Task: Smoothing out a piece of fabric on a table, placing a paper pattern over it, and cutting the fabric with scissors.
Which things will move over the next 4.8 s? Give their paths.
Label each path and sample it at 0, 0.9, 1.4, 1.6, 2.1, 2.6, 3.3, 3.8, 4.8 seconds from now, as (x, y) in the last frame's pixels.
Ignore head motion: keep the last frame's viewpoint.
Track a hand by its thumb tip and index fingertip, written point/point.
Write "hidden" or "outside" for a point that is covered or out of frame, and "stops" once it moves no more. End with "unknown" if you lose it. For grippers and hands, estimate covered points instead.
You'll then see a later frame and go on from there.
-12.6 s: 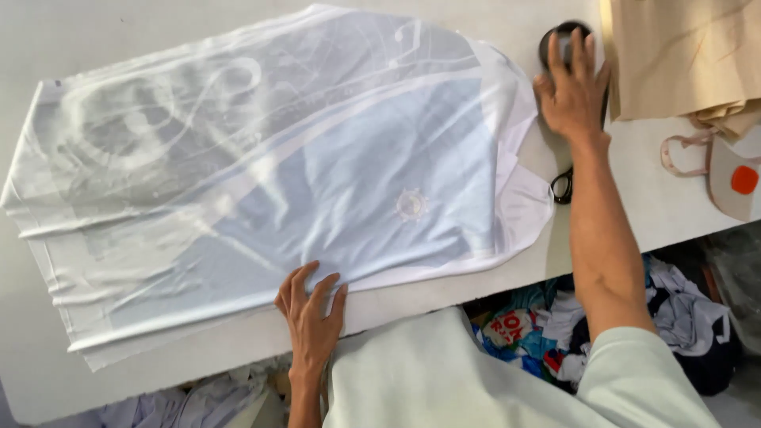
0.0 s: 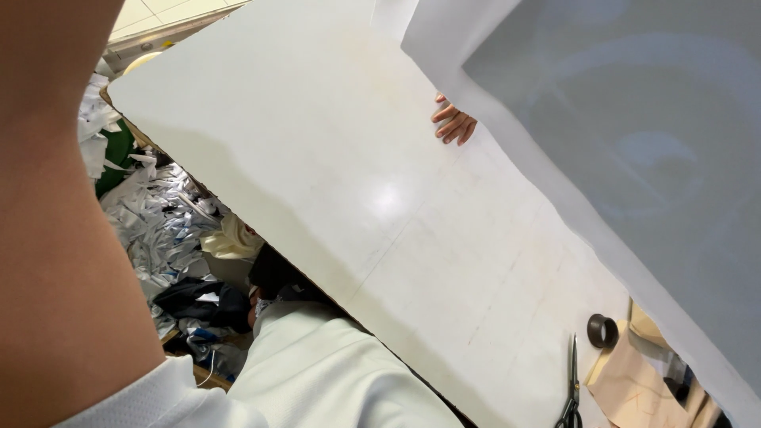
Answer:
white fabric with gray and blue music print: hidden (452, 199) (438, 206) (449, 166) (500, 206) (489, 219) (481, 222) (492, 202) (498, 205)

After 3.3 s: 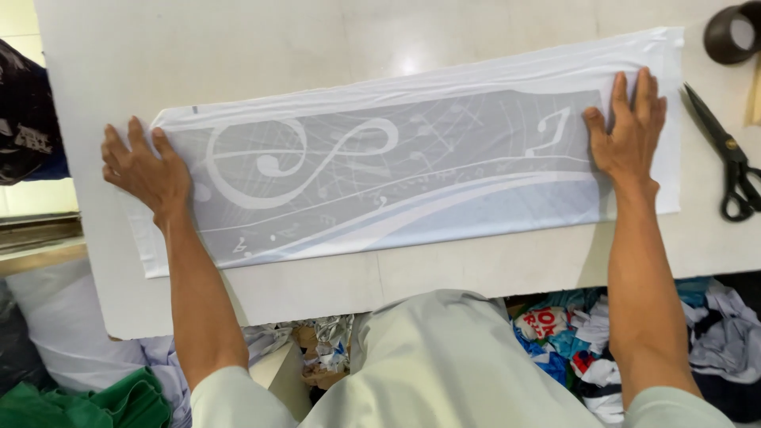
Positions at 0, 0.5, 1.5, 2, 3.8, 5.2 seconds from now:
white fabric with gray and blue music print: (398, 164) (400, 166) (406, 166) (395, 166) (303, 179) (303, 179)
brown paper pattern marked XSM: (756, 101) (756, 101) (756, 101) (756, 101) (756, 101) outside
left hand: (154, 132)/(133, 122) (153, 139)/(136, 134) (153, 138)/(144, 138) (135, 135)/(105, 120) (319, 246)/(312, 244) (574, 105)/(562, 119)
right hand: (590, 108)/(622, 73) (594, 115)/(631, 79) (604, 121)/(640, 87) (603, 122)/(638, 86) outside outside

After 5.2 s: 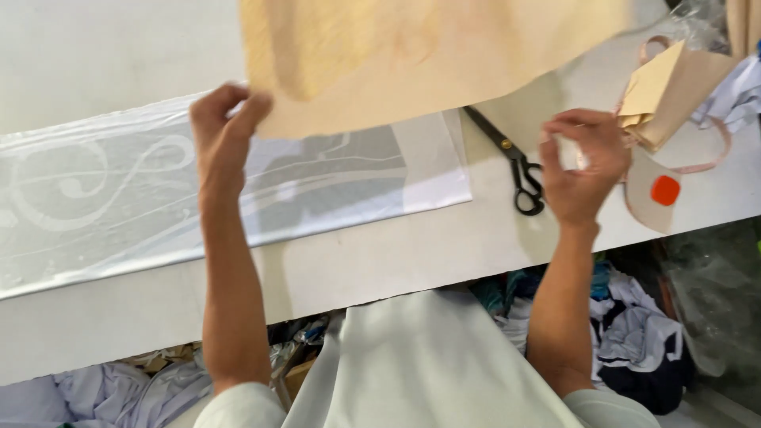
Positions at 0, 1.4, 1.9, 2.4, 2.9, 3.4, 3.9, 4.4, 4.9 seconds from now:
brown paper pattern marked XSM: (422, 53) (249, 162) (244, 181) (250, 183) (255, 182) (261, 181) stops
left hand: (268, 97)/(264, 110) (113, 205)/(107, 196) (115, 229)/(112, 223) (128, 232)/(125, 229) (142, 236)/(133, 234) stops
right hand: (546, 129)/(546, 127) (395, 141)/(404, 129) (383, 161)/(394, 166) (386, 163)/(402, 169) (365, 198)/(373, 182) (373, 198)/(382, 182) (380, 196)/(386, 181) (376, 197)/(383, 179) (373, 198)/(382, 182)

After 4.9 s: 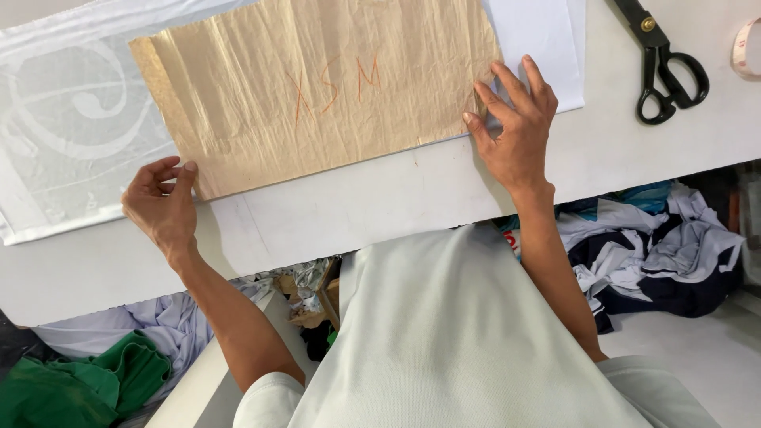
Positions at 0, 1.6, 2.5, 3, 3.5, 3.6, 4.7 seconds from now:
brown paper pattern marked XSM: (321, 89) (341, 93) (330, 80) (327, 96) stops
left hand: (191, 164)/(180, 162) (361, 34)/(366, 16) unknown
right hand: (464, 110)/(474, 87) (464, 115)/(472, 89) (466, 116)/(475, 89) (470, 112)/(471, 94) (467, 114)/(471, 92) (467, 114)/(470, 94) outside

